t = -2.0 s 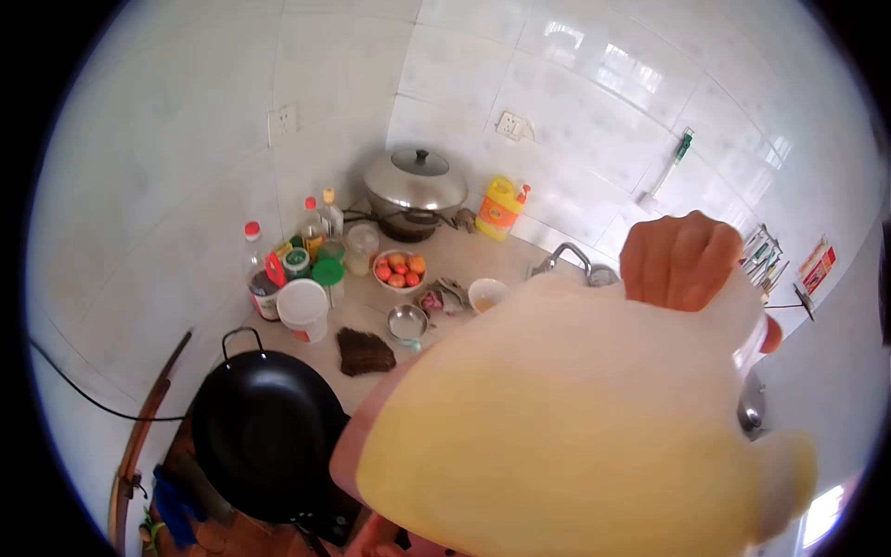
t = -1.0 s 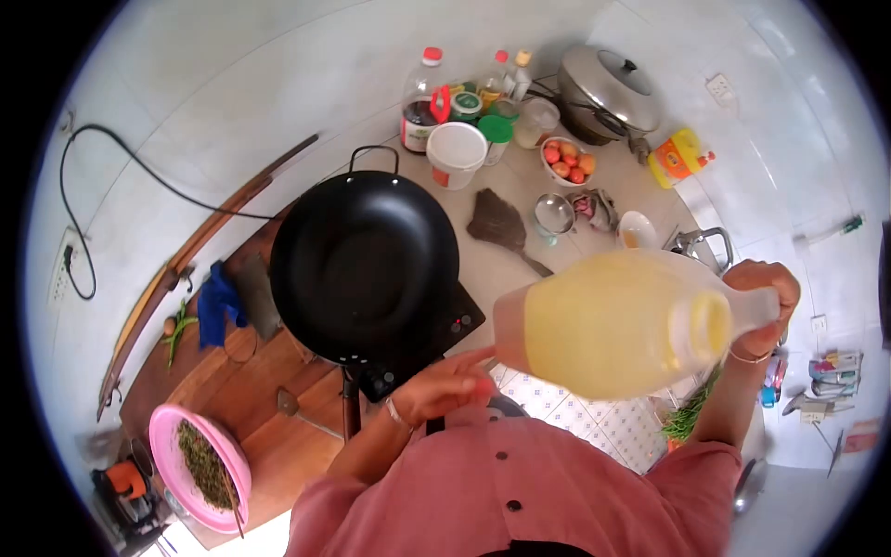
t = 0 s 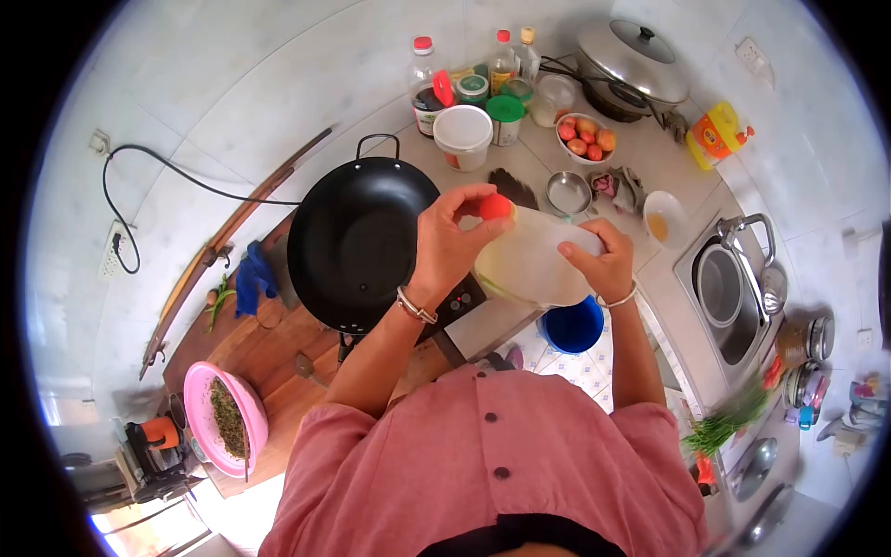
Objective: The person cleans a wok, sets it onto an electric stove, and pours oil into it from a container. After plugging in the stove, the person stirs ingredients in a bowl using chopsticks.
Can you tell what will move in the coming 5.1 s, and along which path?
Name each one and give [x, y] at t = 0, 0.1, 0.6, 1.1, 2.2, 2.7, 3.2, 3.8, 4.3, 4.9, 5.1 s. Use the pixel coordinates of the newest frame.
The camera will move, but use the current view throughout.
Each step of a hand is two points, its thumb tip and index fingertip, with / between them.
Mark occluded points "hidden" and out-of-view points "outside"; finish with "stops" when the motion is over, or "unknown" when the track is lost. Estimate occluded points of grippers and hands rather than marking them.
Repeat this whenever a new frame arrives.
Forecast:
large plastic oil jug: [536, 259] [536, 256] [532, 256] [533, 261] [533, 261] [533, 261] [533, 261] [517, 257] [519, 388] [393, 527] [359, 528]
red jug cap: [494, 207] [500, 206] [502, 208] [500, 211] [494, 211] [486, 219] [487, 207] [496, 208] [476, 373] [364, 523] [335, 522]
left hand: [503, 222]/[490, 194] [508, 220]/[498, 192] [502, 230]/[515, 194] [492, 233]/[477, 170] [484, 233]/[464, 176] [484, 236]/[462, 178] [483, 233]/[463, 175] [570, 301]/[562, 277] [582, 434]/[592, 402] [398, 540]/[410, 527] [360, 532]/[369, 522]
right hand: [562, 245]/[580, 237] [560, 245]/[578, 234] [560, 249]/[574, 225] [502, 231]/[483, 204] [494, 213]/[499, 185] [490, 241]/[478, 209] [489, 221]/[487, 200] [557, 266]/[556, 255] [558, 392]/[559, 365] [403, 536]/[401, 527] [366, 533]/[364, 528]

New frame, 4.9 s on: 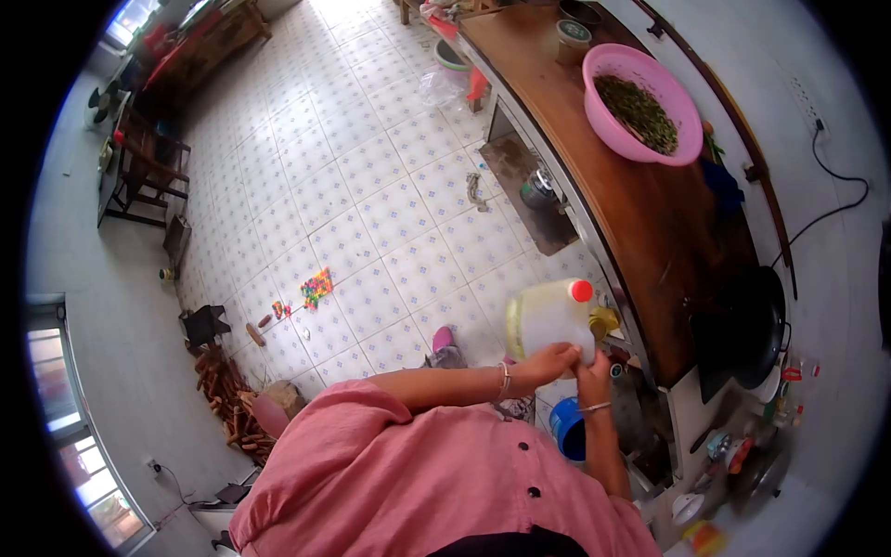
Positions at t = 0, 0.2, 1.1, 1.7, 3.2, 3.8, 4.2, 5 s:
large plastic oil jug: [551, 320] [490, 239] [486, 142] [484, 110] hidden hidden hidden hidden
red jug cap: [581, 291] [509, 207] [508, 132] hidden hidden hidden hidden hidden
left hand: [580, 349]/[583, 359] [510, 252]/[516, 264] [489, 140]/[490, 146] [467, 134]/[471, 144] [731, 321]/[721, 329] [729, 338]/[717, 347] [728, 344]/[716, 354] [725, 350]/[715, 361]
right hand: [573, 351]/[575, 344] [505, 259]/[507, 255] [491, 152]/[494, 150] [477, 127]/[478, 128] [668, 404]/[669, 397] [708, 412]/[707, 407] [695, 406]/[707, 399] [689, 334]/[695, 327]

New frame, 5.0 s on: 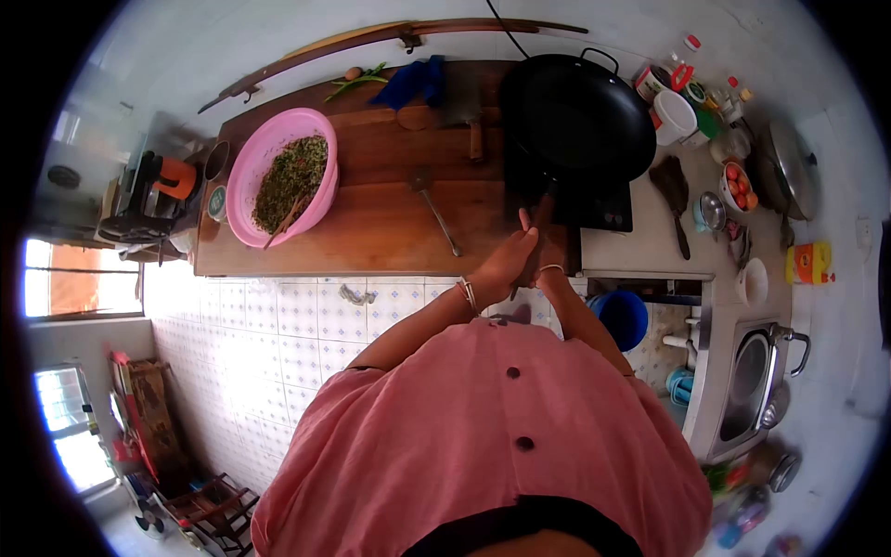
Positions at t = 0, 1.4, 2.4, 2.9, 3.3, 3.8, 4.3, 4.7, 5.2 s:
black wok with wooden handle: [576, 121] [572, 123] [581, 129] [581, 129] [582, 128] [586, 126] [587, 125] [575, 124] [545, 130]
left hand: [532, 229]/[539, 247] [545, 234]/[550, 245] [539, 234]/[556, 251] stops
right hand: [517, 234]/[521, 216] [564, 200]/[536, 207] [561, 256]/[561, 240] [559, 249]/[553, 240] [549, 243]/[551, 233] [589, 302]/[594, 295] [576, 233]/[567, 235] [551, 211]/[544, 218] [547, 205]/[540, 212]

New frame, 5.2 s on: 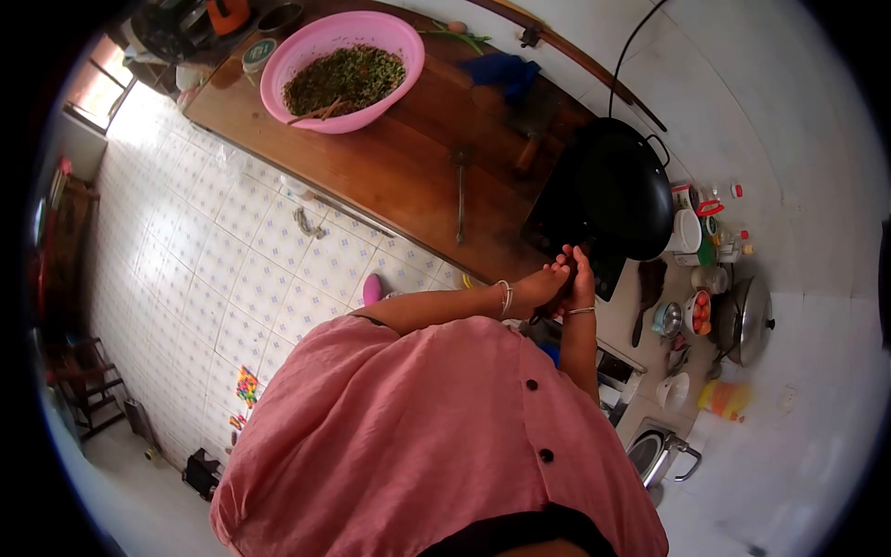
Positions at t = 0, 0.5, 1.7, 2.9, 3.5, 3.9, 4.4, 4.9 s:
black wok with wooden handle: [617, 189] [615, 183] [635, 190] stops
pink bowl of chopped greens: [343, 72] [343, 72] [343, 72] [343, 72] [343, 72] [342, 71] [352, 83] [356, 84]
left hand: [568, 264]/[568, 286] [555, 258]/[559, 278] [564, 262]/[561, 284] [562, 264]/[558, 289] [492, 183]/[498, 201] [365, 104]/[377, 104] [304, 134]/[313, 136] [457, 220]/[462, 234]

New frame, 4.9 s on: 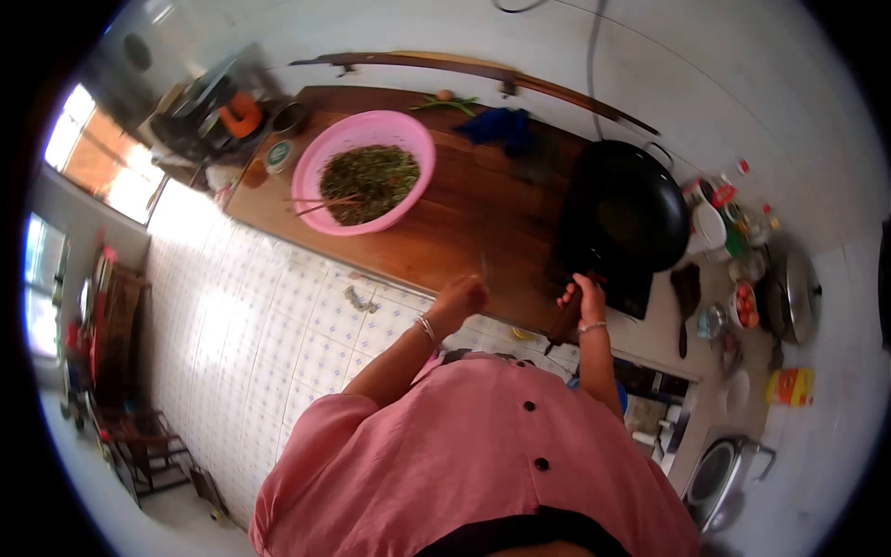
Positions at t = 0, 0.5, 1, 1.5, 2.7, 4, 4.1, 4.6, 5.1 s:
black wok with wooden handle: [626, 207] [637, 210] stops
left hand: [474, 275]/[481, 286] [577, 300]/[582, 312] [583, 300]/[585, 317] stops

